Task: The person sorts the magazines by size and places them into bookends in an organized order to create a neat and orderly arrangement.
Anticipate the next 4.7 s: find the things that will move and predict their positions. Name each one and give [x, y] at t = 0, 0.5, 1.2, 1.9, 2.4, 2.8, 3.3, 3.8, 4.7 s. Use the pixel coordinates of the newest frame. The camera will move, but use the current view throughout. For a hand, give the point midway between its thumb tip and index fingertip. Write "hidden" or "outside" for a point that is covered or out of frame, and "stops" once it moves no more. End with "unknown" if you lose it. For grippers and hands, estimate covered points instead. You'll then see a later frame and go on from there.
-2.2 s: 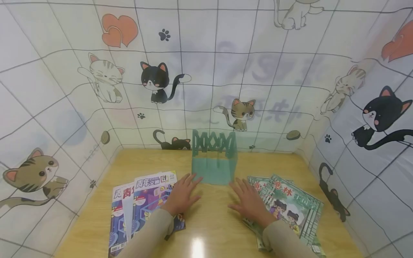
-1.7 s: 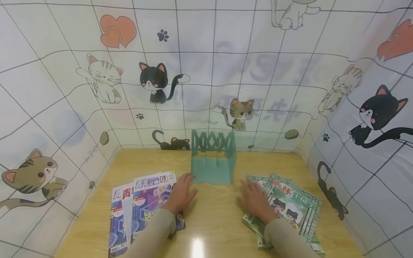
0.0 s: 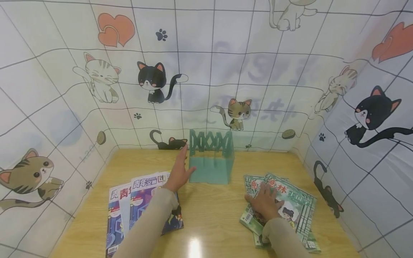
green illustrated magazine: [285, 207] [284, 207] [282, 206] [276, 205] [275, 206] [277, 206] [278, 205] [279, 204] [282, 203]

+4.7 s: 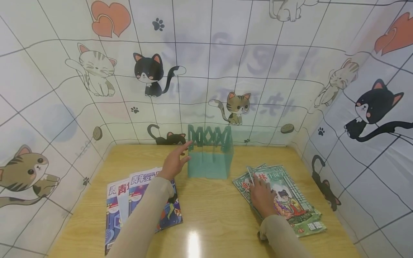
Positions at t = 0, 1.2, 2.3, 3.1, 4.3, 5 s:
green illustrated magazine: [280, 198] [269, 202] [254, 207] [248, 211] [233, 206] [227, 191]
right hand: [256, 180] [252, 184] [239, 193] [233, 196] [229, 192] [232, 179]

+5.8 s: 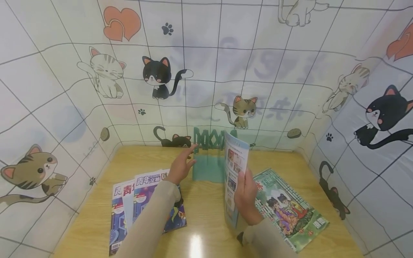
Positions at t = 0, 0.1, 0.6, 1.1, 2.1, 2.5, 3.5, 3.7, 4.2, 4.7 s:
green illustrated magazine: [236, 178] [236, 176] [233, 168] [227, 148] [225, 148] [225, 147] [223, 148] [223, 149] [222, 150] [222, 152]
right hand: [243, 169] [243, 167] [240, 158] [233, 160] [231, 165] [232, 161] [224, 168] [225, 170] [231, 179] [241, 186]

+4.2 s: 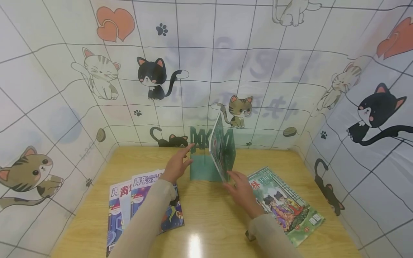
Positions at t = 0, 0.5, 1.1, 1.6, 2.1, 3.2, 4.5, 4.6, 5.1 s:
green illustrated magazine: [280, 205] [280, 205] [280, 205] [280, 203] [281, 202] [284, 200] [274, 189] [272, 188] [262, 182]
right hand: [228, 178] [238, 185] [246, 190] [250, 191] [251, 192] [252, 186] [257, 174] [258, 172] [262, 166]

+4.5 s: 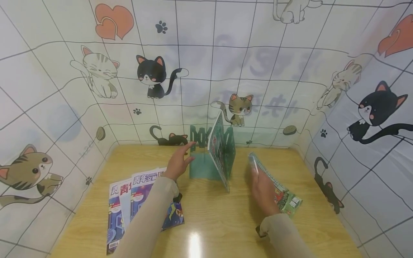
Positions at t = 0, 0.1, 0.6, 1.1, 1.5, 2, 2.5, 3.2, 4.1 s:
green illustrated magazine: [274, 188] [272, 187] [262, 181] [258, 178] [254, 180] [247, 179] [237, 173] [227, 177] [231, 176]
right hand: [257, 172] [258, 171] [262, 165] [261, 166] [260, 176] [253, 188] [246, 194] [239, 186] [238, 178]

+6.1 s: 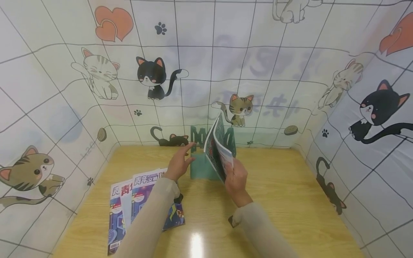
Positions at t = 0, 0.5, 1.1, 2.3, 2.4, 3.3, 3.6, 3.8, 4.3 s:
green illustrated magazine: [212, 152] [212, 152] [211, 150] [211, 150] [211, 150] [213, 149] [217, 148] [219, 148] [221, 149]
green illustrated magazine: [223, 153] [220, 151] [216, 150] [214, 149] [214, 149] [217, 148] [220, 147] stops
right hand: [230, 160] [228, 159] [219, 167] [216, 166] [216, 165] [217, 162] [220, 161] [222, 161] [226, 162]

